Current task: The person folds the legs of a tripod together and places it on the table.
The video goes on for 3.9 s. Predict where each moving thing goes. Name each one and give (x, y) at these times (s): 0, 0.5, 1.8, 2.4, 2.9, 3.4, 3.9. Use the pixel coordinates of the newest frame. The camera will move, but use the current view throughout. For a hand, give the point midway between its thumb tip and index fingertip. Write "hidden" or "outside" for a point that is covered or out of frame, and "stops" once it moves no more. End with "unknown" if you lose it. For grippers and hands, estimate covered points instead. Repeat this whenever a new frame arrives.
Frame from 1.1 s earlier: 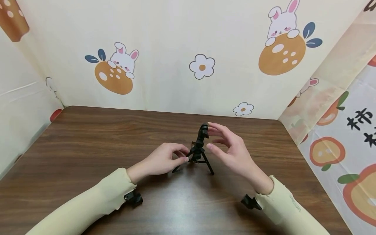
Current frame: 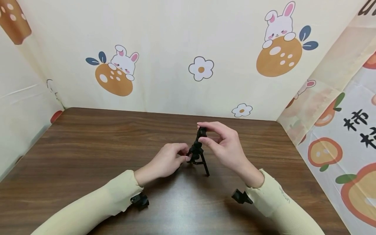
right hand: (199, 133) (199, 132) (202, 130) (207, 149) (199, 167) (198, 167) (197, 165)

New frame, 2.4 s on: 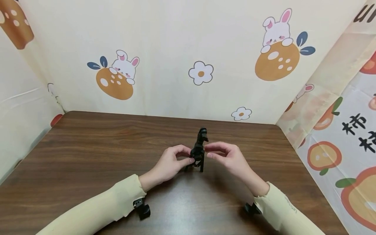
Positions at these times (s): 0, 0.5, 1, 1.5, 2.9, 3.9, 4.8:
left hand: (194, 159) (195, 160) (191, 158) (190, 159) (189, 159) (190, 164) (193, 167)
right hand: (206, 152) (199, 171) (197, 171) (197, 169) (200, 158) (199, 165) (195, 171)

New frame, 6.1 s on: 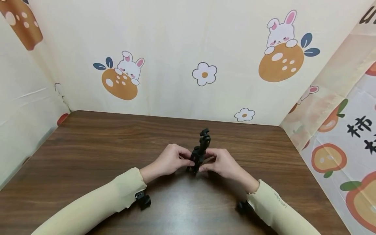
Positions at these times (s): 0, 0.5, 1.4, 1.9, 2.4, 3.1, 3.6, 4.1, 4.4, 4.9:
right hand: (198, 164) (197, 164) (198, 170) (197, 169) (198, 168) (198, 169) (200, 167) (210, 154) (213, 143) (209, 137)

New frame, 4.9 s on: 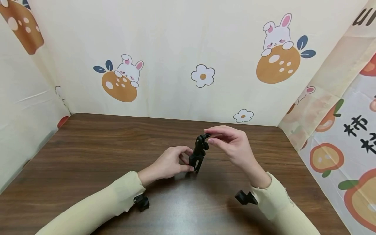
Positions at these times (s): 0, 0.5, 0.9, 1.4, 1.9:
left hand: (194, 164) (190, 172) (189, 170) (182, 164) (177, 159)
right hand: (208, 137) (208, 138) (215, 135) (226, 138) (223, 148)

